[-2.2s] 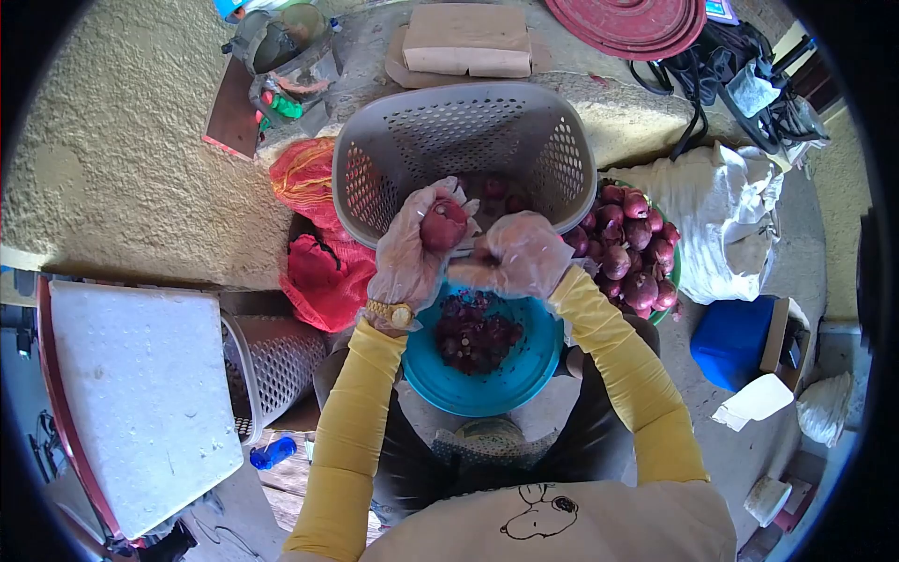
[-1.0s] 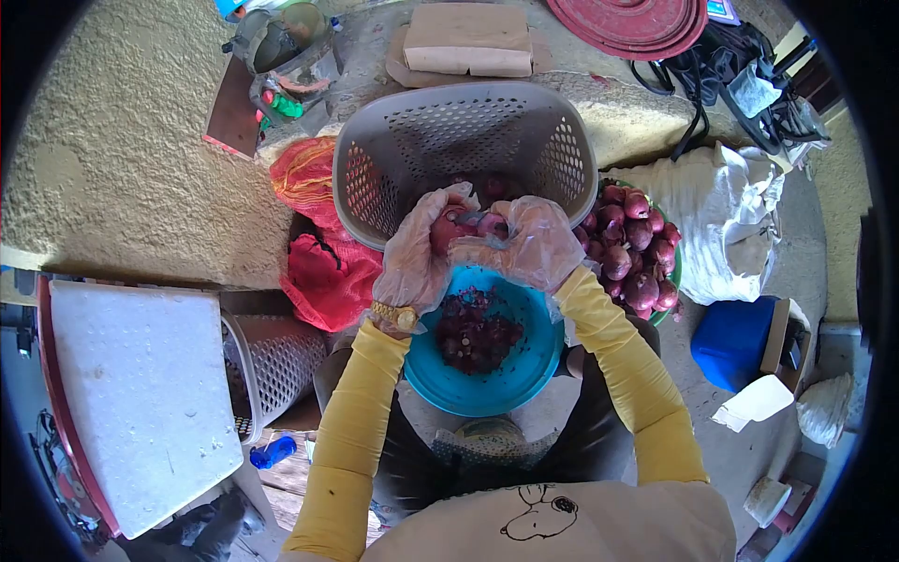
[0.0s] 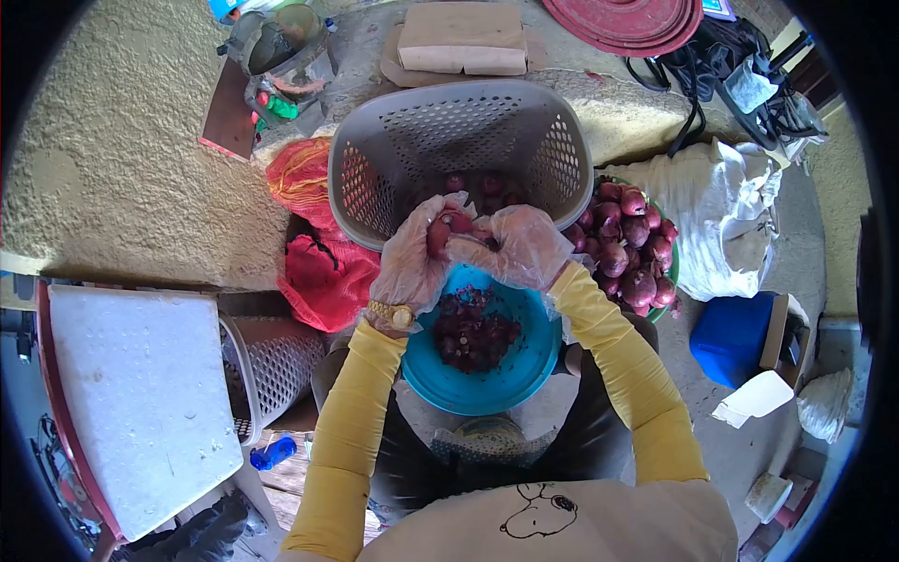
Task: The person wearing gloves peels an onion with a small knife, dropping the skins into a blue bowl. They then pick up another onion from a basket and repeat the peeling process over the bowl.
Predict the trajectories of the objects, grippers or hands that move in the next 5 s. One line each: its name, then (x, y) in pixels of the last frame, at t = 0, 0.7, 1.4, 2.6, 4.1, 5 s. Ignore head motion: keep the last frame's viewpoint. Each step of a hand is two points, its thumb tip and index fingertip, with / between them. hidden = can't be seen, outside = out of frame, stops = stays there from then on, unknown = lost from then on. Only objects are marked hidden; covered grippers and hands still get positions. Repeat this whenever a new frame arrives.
small knife with pink handle: (479, 236) (477, 258) (483, 232) (480, 257) (479, 220) (482, 219)
left hand: (431, 201)/(455, 199) (412, 192)/(439, 191) (432, 199)/(460, 206) (411, 193)/(439, 189) (410, 189)/(448, 187) (416, 189)/(449, 189)
right hand: (452, 256)/(484, 245) (455, 296)/(480, 267) (462, 276)/(489, 224) (467, 301)/(481, 261) (452, 255)/(475, 228) (459, 253)/(492, 225)

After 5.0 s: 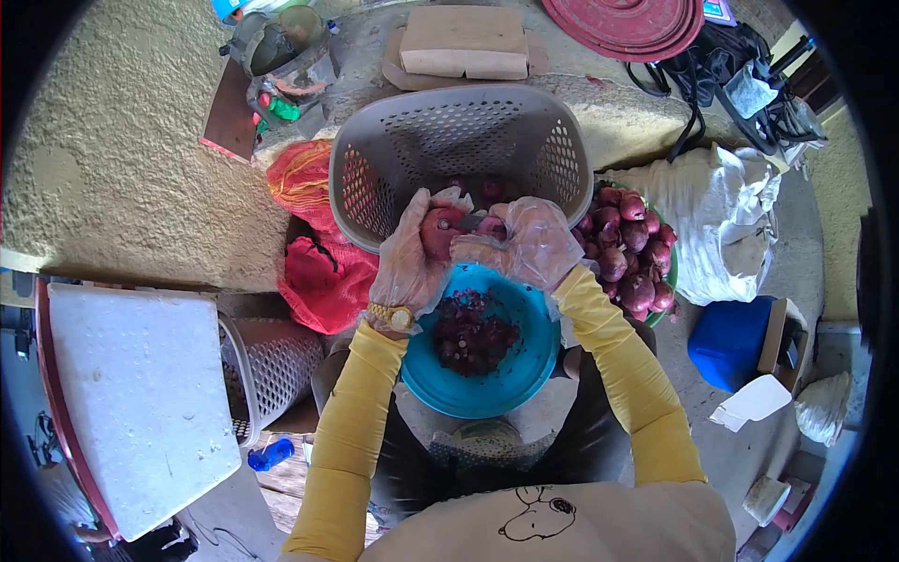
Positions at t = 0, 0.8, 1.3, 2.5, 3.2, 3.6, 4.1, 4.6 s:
left hand: (417, 193)/(451, 193) (423, 196)/(452, 199) (420, 195)/(453, 199) (421, 195)/(455, 206) (426, 194)/(460, 210) stops
right hand: (459, 257)/(492, 229) (459, 254)/(490, 234) (460, 262)/(488, 231) (470, 260)/(494, 222) (480, 259)/(499, 219) (482, 261)/(499, 219) (480, 254)/(499, 217) (467, 250)/(501, 226)

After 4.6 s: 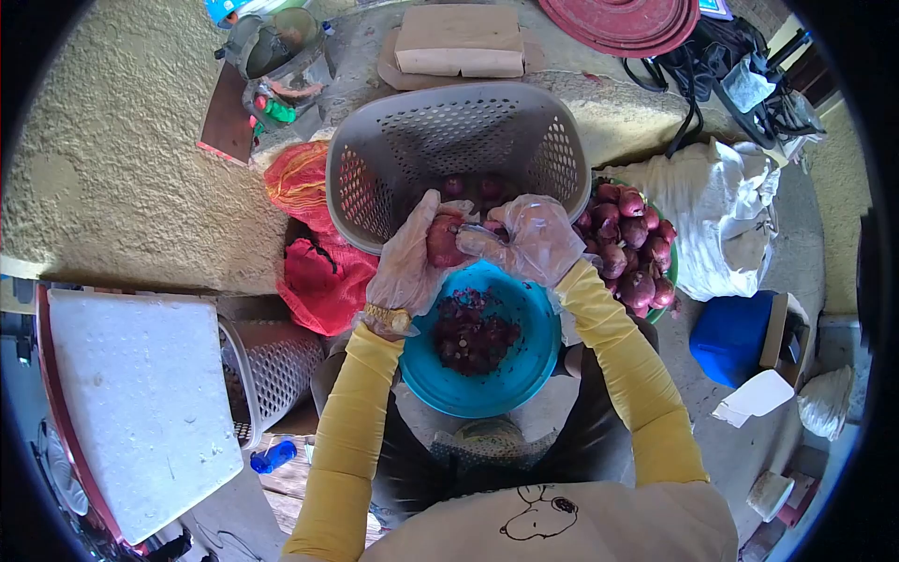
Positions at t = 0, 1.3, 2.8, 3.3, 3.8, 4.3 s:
small knife with pink handle: (486, 226) (482, 229) (480, 235) (481, 239) (481, 247) (478, 270)
left hand: (423, 195)/(461, 207) (420, 193)/(456, 205) (415, 195)/(447, 201) (423, 197)/(459, 208) (427, 198)/(462, 215) (402, 192)/(445, 202)
right hand: (464, 249)/(498, 224) (459, 256)/(492, 227) (462, 277)/(482, 229) (465, 279)/(477, 225) (465, 278)/(479, 236) (461, 305)/(489, 268)

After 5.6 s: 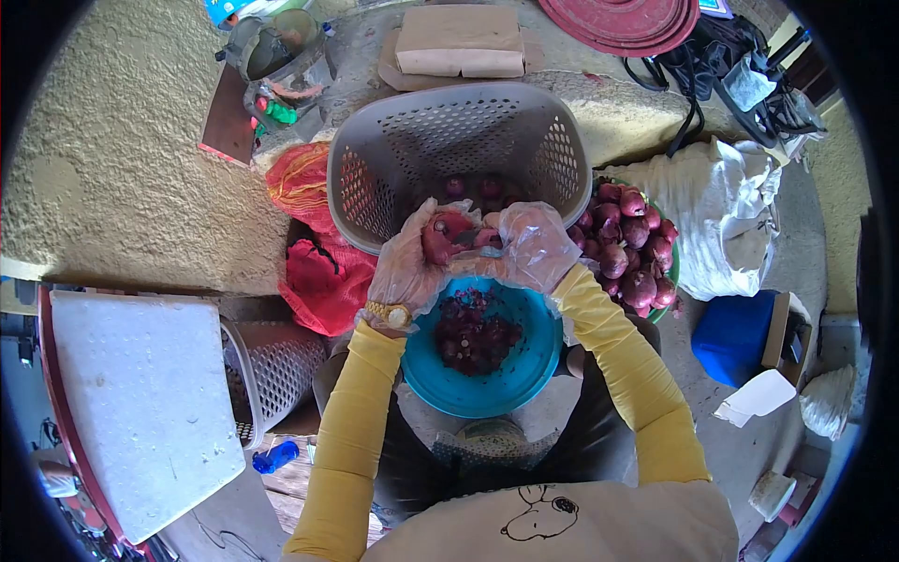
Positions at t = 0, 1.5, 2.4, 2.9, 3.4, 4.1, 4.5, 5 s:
small knife with pink handle: (482, 237) (479, 229) (479, 230) (481, 236) (478, 269) (482, 243) stops
left hand: (425, 203)/(460, 208) (418, 197)/(450, 203) (418, 198)/(452, 200) (420, 200)/(454, 208) (402, 192)/(438, 199) (413, 194)/(450, 205) (430, 199)/(463, 214) (431, 201)/(462, 217)
right hand: (468, 273)/(488, 226) (457, 267)/(487, 234) (453, 256)/(482, 235) (455, 258)/(501, 245) (462, 307)/(488, 275) (458, 288)/(490, 243) (468, 279)/(489, 230) (469, 278)/(487, 237)

